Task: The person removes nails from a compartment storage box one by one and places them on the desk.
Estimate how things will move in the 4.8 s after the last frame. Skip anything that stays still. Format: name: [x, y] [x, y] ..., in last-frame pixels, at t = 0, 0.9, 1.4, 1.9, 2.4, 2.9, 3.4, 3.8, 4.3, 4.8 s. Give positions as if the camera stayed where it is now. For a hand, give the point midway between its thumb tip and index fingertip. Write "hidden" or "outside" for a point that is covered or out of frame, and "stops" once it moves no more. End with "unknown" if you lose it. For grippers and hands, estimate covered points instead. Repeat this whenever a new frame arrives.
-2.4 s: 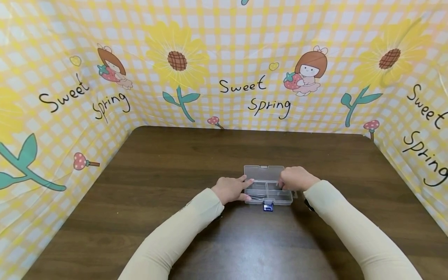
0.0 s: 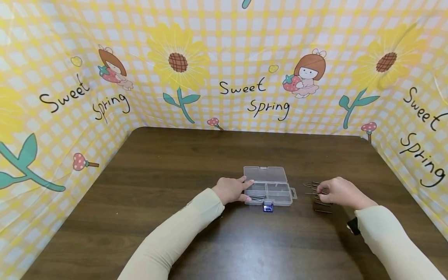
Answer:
long metal nail: [313, 194] [319, 204] [322, 212] [323, 214] [322, 214] [322, 213] [322, 214] hidden hidden hidden
right hand: [310, 194] [318, 209] [322, 216] [323, 217] [323, 217] [319, 213] [303, 202] [281, 190] [258, 190] [251, 196]

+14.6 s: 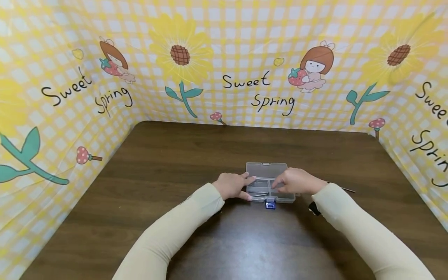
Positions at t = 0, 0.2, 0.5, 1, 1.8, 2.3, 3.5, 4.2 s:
long metal nail: hidden hidden hidden hidden hidden hidden [261, 188] [288, 188]
right hand: [267, 189] [259, 190] [255, 190] [254, 193] [254, 195] [253, 194] [261, 187] [288, 189]

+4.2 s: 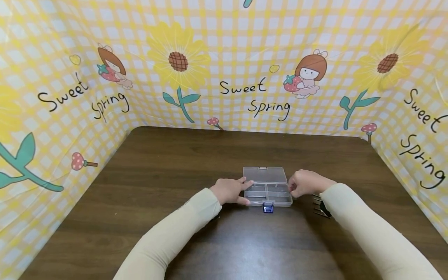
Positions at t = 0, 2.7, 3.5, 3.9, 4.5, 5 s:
long metal nail: [285, 191] hidden hidden hidden [342, 197] [342, 197]

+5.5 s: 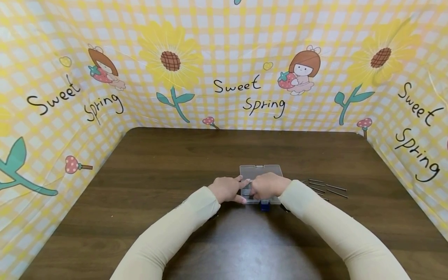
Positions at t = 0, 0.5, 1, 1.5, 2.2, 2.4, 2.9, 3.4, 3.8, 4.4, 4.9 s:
long metal nail: hidden hidden hidden hidden [249, 196] [251, 195] [258, 192] [274, 188] [296, 185] [323, 186] [332, 189]
right hand: [249, 198] [248, 196] [247, 196] [248, 196] [249, 195] [251, 191] [257, 190] [273, 188] [296, 186] [320, 190] [330, 194]

